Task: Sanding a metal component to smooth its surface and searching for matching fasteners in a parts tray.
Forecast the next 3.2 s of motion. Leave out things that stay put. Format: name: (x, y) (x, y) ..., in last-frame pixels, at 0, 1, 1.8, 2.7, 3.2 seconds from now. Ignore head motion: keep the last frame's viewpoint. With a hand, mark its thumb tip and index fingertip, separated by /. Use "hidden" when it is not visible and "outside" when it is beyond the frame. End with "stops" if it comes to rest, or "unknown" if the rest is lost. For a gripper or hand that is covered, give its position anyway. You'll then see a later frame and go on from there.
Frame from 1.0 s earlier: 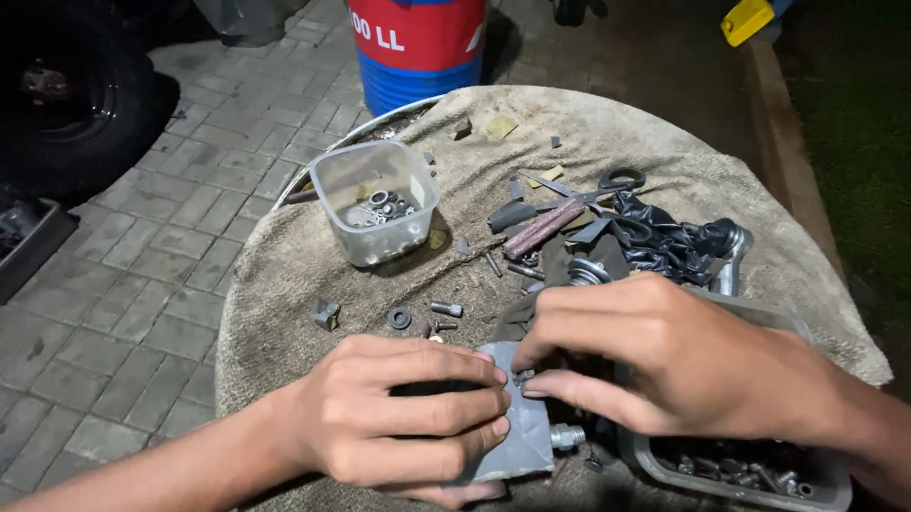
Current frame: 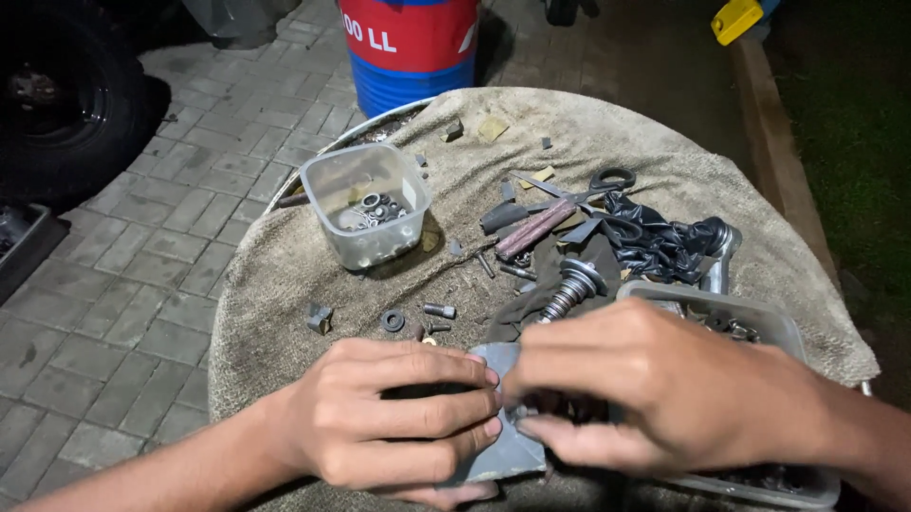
right hand: (520, 421)/(536, 408) (520, 423)/(529, 416) (524, 439)/(531, 426) (524, 434)/(519, 418) (522, 441)/(530, 423)

